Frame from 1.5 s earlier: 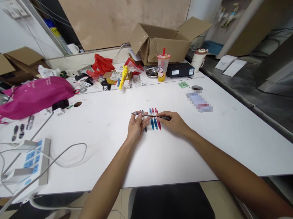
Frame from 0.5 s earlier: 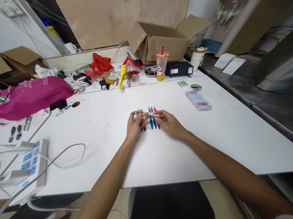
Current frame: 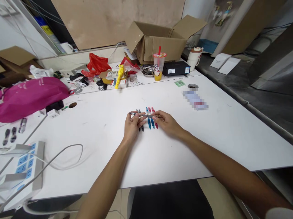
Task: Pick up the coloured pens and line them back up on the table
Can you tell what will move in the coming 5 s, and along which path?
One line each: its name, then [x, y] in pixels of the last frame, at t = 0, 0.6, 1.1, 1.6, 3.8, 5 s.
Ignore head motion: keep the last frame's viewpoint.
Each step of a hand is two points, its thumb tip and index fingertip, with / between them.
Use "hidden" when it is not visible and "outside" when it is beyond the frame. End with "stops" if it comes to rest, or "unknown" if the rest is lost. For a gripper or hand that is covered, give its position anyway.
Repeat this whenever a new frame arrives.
black gel pen: [144, 115] [144, 114] [142, 117] [144, 122] [146, 119] [146, 119]
black gel pen: [141, 120] [141, 120] [141, 120] [141, 120] [142, 120] [144, 114]
right hand: [152, 119]/[152, 118] [152, 118]/[152, 122] [151, 120]/[152, 129] [156, 115]/[153, 114] [155, 120]/[152, 121] [152, 119]/[154, 125]

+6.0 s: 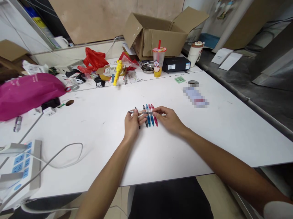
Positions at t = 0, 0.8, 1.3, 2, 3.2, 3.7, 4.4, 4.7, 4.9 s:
black gel pen: [145, 113] [144, 110] [139, 111] [137, 110] [138, 112] [143, 111] [145, 113] stops
left hand: [137, 108]/[138, 111] [129, 112]/[132, 112] [130, 108]/[131, 111] [126, 108]/[129, 108] [133, 107]/[134, 110] [131, 107]/[132, 109] [134, 107]/[134, 109] [141, 109]/[141, 109] [141, 109]/[140, 107]
right hand: [153, 113]/[152, 112] [161, 104]/[161, 105] [160, 105]/[158, 107] [156, 109]/[157, 112] [160, 107]/[154, 111] [154, 114]/[153, 114] stops

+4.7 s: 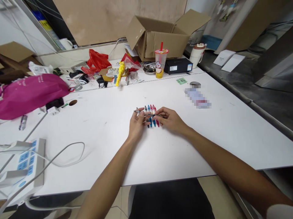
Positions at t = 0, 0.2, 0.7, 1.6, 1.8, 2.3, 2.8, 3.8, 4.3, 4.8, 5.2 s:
black gel pen: [149, 114] [148, 114] [146, 113] [146, 115] [146, 115] [142, 119] [142, 120] [142, 120] [143, 118] stops
left hand: [143, 110]/[143, 109] [143, 110]/[142, 108] [141, 109]/[139, 110] [142, 109]/[140, 110] [142, 110]/[138, 107] [139, 108]/[134, 107] [140, 108]/[135, 107] [140, 108]/[136, 107] [143, 111]/[142, 109] [144, 115]/[145, 109] [141, 115]/[142, 109]
right hand: [154, 117]/[154, 116] [155, 116]/[155, 115] [155, 116]/[156, 118] [153, 118]/[159, 125] [152, 119]/[155, 123] [156, 113]/[155, 114] [156, 115]/[154, 115] [155, 119]/[154, 120] [155, 120]/[154, 122] stops

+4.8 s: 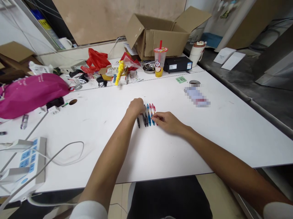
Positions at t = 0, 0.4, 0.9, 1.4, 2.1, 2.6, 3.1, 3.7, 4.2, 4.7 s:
black gel pen: [138, 118] [138, 118] [137, 118] [143, 112] [142, 112] [143, 113] [144, 112] [142, 109] [136, 110] [138, 110]
left hand: [143, 114]/[144, 108] [140, 114]/[141, 108] [137, 113]/[135, 113] [139, 103]/[138, 106] [142, 108]/[141, 110] [142, 107]/[142, 111] [142, 107]/[143, 112] [131, 106]/[137, 109] [130, 104]/[132, 109] [133, 105]/[136, 109]
right hand: [153, 119]/[154, 123] [153, 119]/[153, 122] [152, 120]/[148, 118] [151, 117]/[147, 116] [152, 114]/[154, 124] [153, 113]/[153, 112] [153, 114]/[152, 110] [157, 108]/[158, 106] [161, 106]/[159, 104] [155, 110]/[156, 115]

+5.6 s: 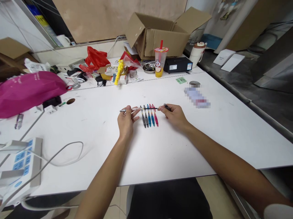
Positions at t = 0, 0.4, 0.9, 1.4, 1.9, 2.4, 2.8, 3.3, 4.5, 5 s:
black gel pen: [138, 109] [142, 112] [140, 110] [145, 111] [147, 113] [147, 113] [146, 113] [145, 114] [143, 118] [141, 120]
left hand: [129, 104]/[132, 108] [139, 107]/[139, 110] [132, 105]/[134, 109] [136, 106]/[136, 110] [144, 109]/[144, 111] [141, 108]/[140, 110] [142, 108]/[141, 110] [143, 109]/[142, 110] [141, 109]/[135, 105] [141, 110]/[137, 105]
right hand: [159, 107]/[160, 112] [156, 111]/[162, 119] [158, 109]/[157, 110] [156, 113]/[154, 112] [154, 115]/[154, 118] [154, 116]/[154, 115] [154, 115]/[154, 117] [153, 115]/[157, 122] [156, 112]/[153, 116] [156, 115]/[154, 113]

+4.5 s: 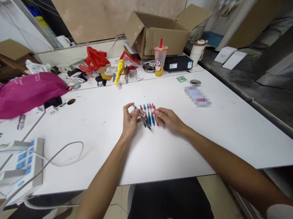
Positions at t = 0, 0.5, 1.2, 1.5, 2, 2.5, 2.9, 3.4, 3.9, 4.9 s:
red gel pen: [155, 115] [155, 115] [156, 114] [157, 113] [149, 113] [143, 112] [145, 112] [145, 113] [147, 113] [138, 110]
left hand: [140, 109]/[134, 105] [140, 109]/[136, 105] [139, 112]/[137, 110] [139, 112]/[138, 109] [139, 102]/[142, 107] [143, 109]/[143, 109] [141, 108]/[142, 109] [142, 108]/[142, 110] [140, 108]/[142, 110] [132, 106]/[133, 110]
right hand: [155, 111]/[153, 116] [156, 115]/[154, 112] [159, 124]/[152, 113] [160, 121]/[153, 113] [158, 120]/[150, 113] [152, 115]/[152, 123] [153, 115]/[151, 116] [154, 114]/[153, 111] [154, 114]/[153, 114] [161, 106]/[161, 107]

